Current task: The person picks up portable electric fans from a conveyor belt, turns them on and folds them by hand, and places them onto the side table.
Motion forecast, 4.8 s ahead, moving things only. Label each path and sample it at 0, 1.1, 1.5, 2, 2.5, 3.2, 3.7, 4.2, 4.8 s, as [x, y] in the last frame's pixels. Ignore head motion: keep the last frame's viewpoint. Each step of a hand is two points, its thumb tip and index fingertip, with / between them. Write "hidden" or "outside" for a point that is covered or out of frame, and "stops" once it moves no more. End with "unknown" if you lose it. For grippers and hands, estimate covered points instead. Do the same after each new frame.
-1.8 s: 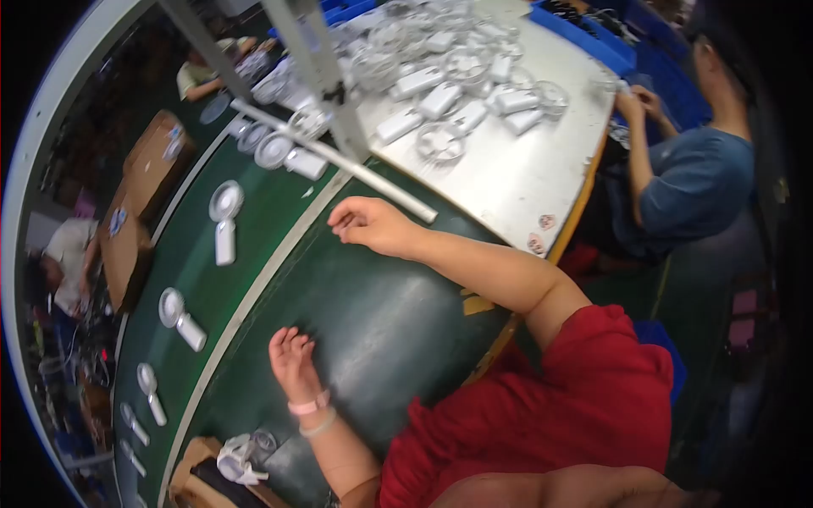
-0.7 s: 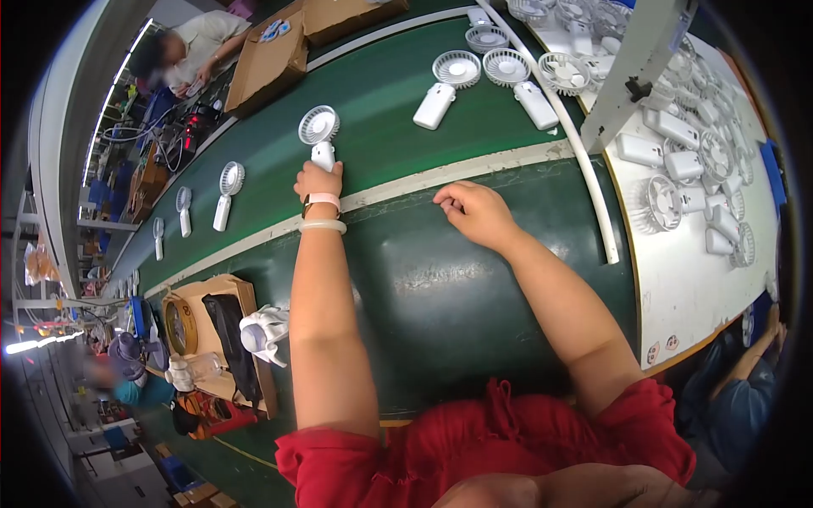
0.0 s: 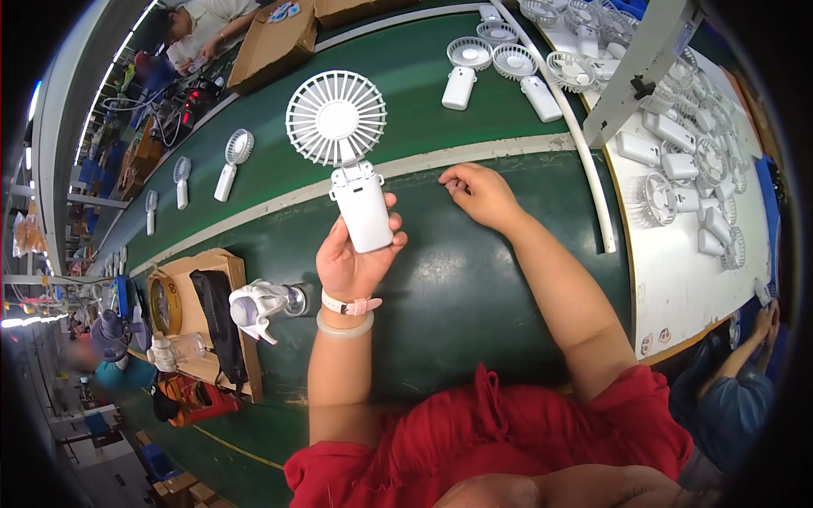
white handheld fan: [352, 171] [313, 230] [297, 215] [286, 206] [286, 205] [285, 206] [278, 207] [269, 204] [279, 200]
white handheld fan: [464, 71] [464, 71] [436, 77] [429, 74] [367, 164] [377, 166] [388, 165] [327, 177] [326, 178]
white handheld fan: [528, 81] [528, 81] [528, 81] [528, 81] [528, 81] [528, 81] [528, 81] [528, 81] [486, 86]
left hand: [339, 218]/[366, 183] [376, 218]/[384, 202] [371, 212]/[377, 196] [365, 212]/[369, 194] [363, 211]/[360, 194] [377, 231]/[374, 209] [362, 230]/[379, 186] [343, 230]/[364, 192] [344, 222]/[365, 193]
right hand: [456, 190]/[447, 181] [457, 182]/[451, 178] [469, 111]/[470, 90] [465, 78]/[473, 75] [408, 174]/[410, 163] [412, 184]/[410, 167] [411, 182]/[421, 164] [473, 137]/[476, 118] [484, 97]/[491, 99]

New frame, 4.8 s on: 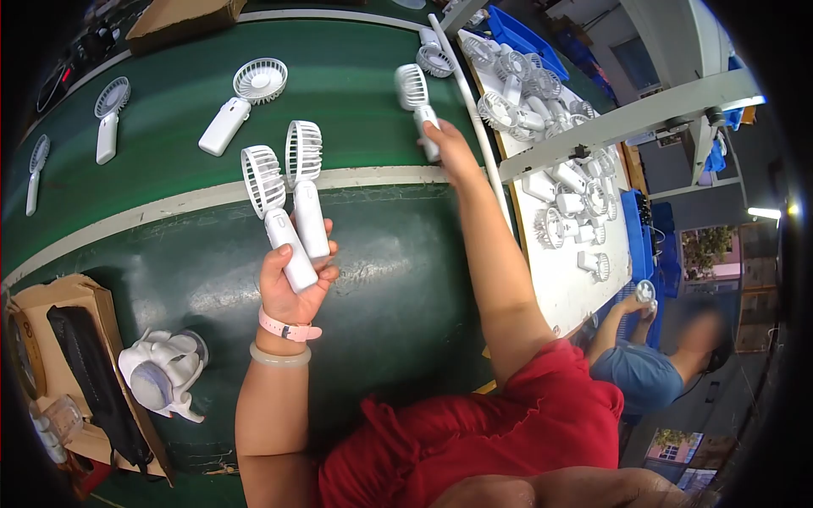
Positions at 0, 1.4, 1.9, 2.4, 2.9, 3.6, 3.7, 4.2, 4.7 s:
white handheld fan: [276, 216] [296, 230] [342, 227] [517, 229] [591, 297] [594, 287] [602, 264] [616, 279] [616, 279]
white handheld fan: [305, 187] [326, 199] [333, 155] [492, 212] [582, 281] [589, 287] [597, 263] [617, 258] [617, 258]
white handheld fan: [420, 110] [367, 179] [294, 156] [454, 192] [556, 254] [585, 287] [593, 263] [599, 239] [599, 239]
left hand: [284, 246]/[301, 209] [339, 267]/[324, 216] [370, 281]/[325, 210] [344, 261]/[340, 218] [347, 265]/[348, 223] [360, 268]/[355, 231] [359, 267]/[356, 233] [359, 260]/[354, 232] [401, 372]/[409, 341]
right hand: [426, 123]/[423, 124] [368, 200]/[359, 179] [336, 271]/[346, 181] [535, 225]/[470, 195] [602, 314]/[551, 255] [603, 279]/[594, 275] [608, 262]/[601, 259] [540, 241]/[539, 230] [406, 196]/[402, 186]

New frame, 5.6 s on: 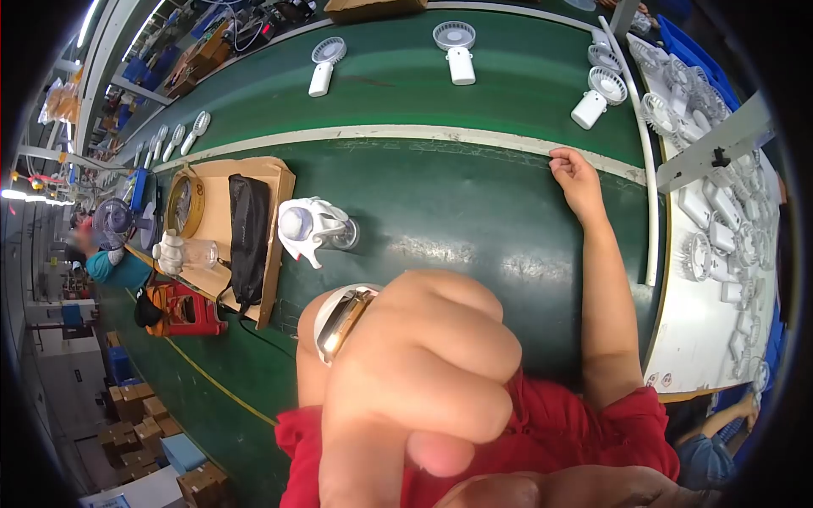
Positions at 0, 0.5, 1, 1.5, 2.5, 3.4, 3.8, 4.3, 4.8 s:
white handheld fan: [457, 52] [457, 52] [457, 52] [457, 52] [514, 65] [400, 170] [383, 181] [378, 179] [390, 190]
white handheld fan: [325, 66] [325, 66] [325, 66] [325, 66] [325, 66] [325, 66] [325, 66] [364, 58] [361, 148]
left hand: outside [435, 491]/outside [467, 478]/outside [520, 227]/[570, 215] [498, 76]/[500, 79] [377, 195]/[410, 187] [406, 208]/[404, 179] [390, 197]/[396, 180] [400, 205]/[406, 187]
right hand: [554, 166]/[551, 156] [553, 165]/[550, 155] [552, 165]/[549, 155] [552, 167]/[549, 157] [555, 167]/[551, 155] [433, 302]/[417, 273] [476, 107]/[483, 84] [434, 83]/[442, 76] [507, 168]/[487, 145]

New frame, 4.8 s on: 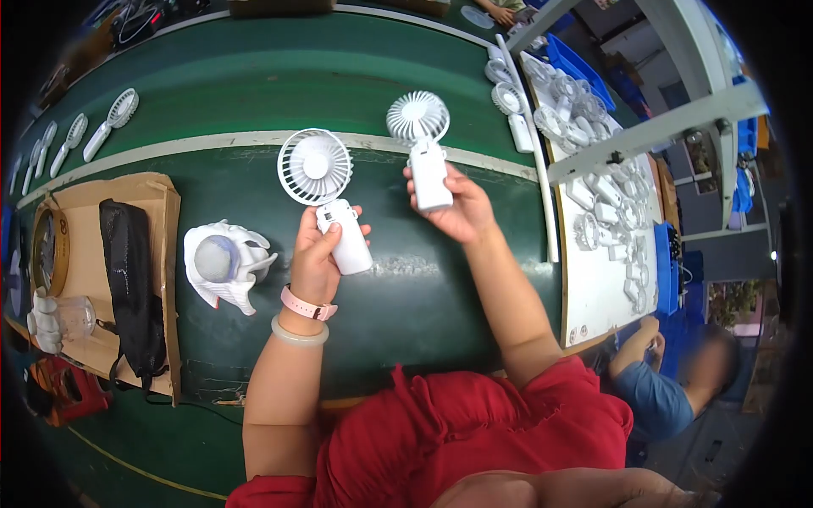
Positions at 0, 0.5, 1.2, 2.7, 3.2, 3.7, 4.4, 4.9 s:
white handheld fan: [330, 204] [354, 204] [363, 212] [352, 211] [357, 211] [349, 223] [320, 218] [341, 196]
white handheld fan: [424, 149] [410, 173] [374, 189] [388, 190] [373, 194] [394, 191] [379, 177] [339, 212]
left hand: [337, 221]/[336, 201] [360, 236]/[351, 206] [370, 252]/[369, 241] [365, 256]/[365, 216] [368, 254]/[372, 212] [365, 252]/[377, 221] [345, 235]/[354, 211] [348, 236]/[356, 208]
right hand: [450, 177]/[420, 154] [456, 205]/[427, 185] [427, 209]/[410, 193] [427, 204]/[412, 191] [397, 242]/[394, 195] [393, 244]/[385, 211] [396, 228]/[385, 214] [490, 150]/[495, 133]

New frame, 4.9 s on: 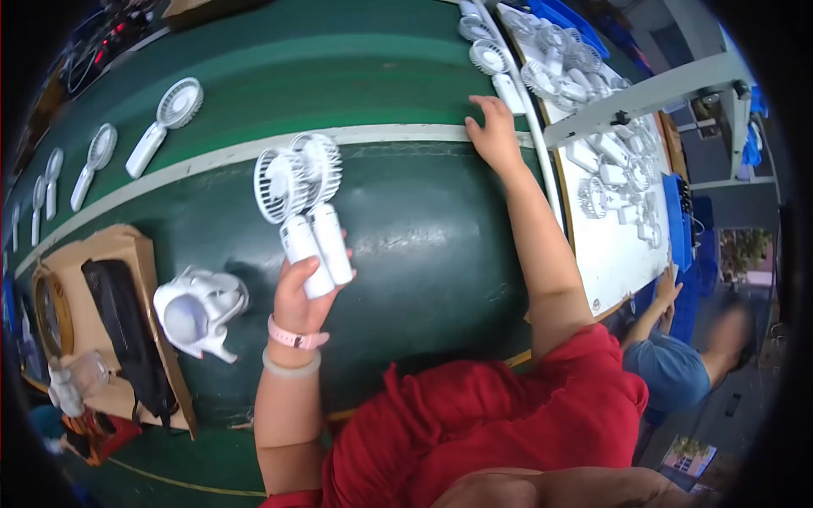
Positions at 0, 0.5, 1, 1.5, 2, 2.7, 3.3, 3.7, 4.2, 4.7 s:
white handheld fan: [498, 75] [478, 73] [414, 143] [394, 160] [398, 156] [393, 177] [396, 178] [395, 180] stops
left hand: [313, 260]/[322, 220] [310, 256]/[320, 217] [311, 261]/[318, 223] [310, 259]/[319, 222] [310, 260]/[320, 222] [310, 260]/[323, 222] [311, 259]/[321, 224] [320, 266]/[322, 223] [322, 265]/[324, 224] [335, 272]/[318, 222]
right hand: [473, 119]/[476, 99] [469, 92]/[489, 85] [452, 164]/[406, 161] [434, 169]/[389, 173] [423, 200]/[399, 162] [403, 201]/[386, 180] [400, 202]/[386, 176] [399, 204]/[384, 178] [399, 202]/[386, 178] [398, 196]/[380, 183]

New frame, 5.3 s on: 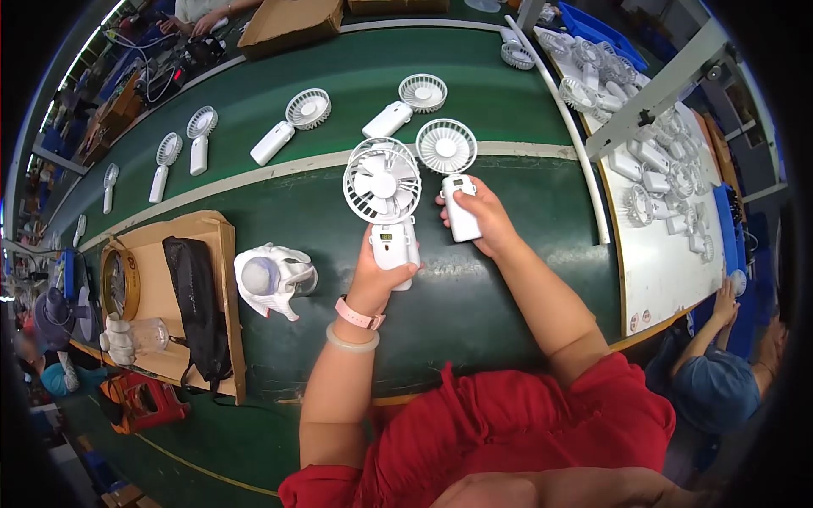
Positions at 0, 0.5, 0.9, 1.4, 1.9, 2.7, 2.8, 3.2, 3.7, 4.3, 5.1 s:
white handheld fan: [386, 221] [374, 224] [378, 229] [389, 225] [412, 233] [419, 234] [430, 236] [463, 191] [477, 182] [475, 183] [486, 181]
white handheld fan: [405, 217] [401, 211] [405, 213] [411, 209] [431, 220] [410, 181] [402, 191] [435, 179] [452, 168] [447, 171] [458, 171]
white handheld fan: [455, 178] [461, 180] [459, 182] [454, 185] [417, 162] [374, 168] [374, 164] [414, 173] [426, 163] [420, 168] [429, 165]
left hand: [414, 264]/[391, 218] [411, 268]/[402, 220] [412, 271]/[403, 222] [414, 274]/[404, 220] [428, 288]/[419, 225] [441, 277]/[387, 213] [444, 279]/[386, 214] [453, 296]/[429, 222] [450, 299]/[470, 269] [429, 268]/[432, 249] [413, 255]/[408, 235]
right hand: [455, 193]/[450, 182] [464, 184]/[451, 183] [459, 190]/[450, 183] [457, 191]/[447, 186] [446, 210]/[430, 204] [412, 294]/[409, 221] [411, 289]/[403, 236] [464, 207]/[430, 197] [491, 184]/[439, 176] [494, 187]/[433, 180] [510, 185]/[442, 178]

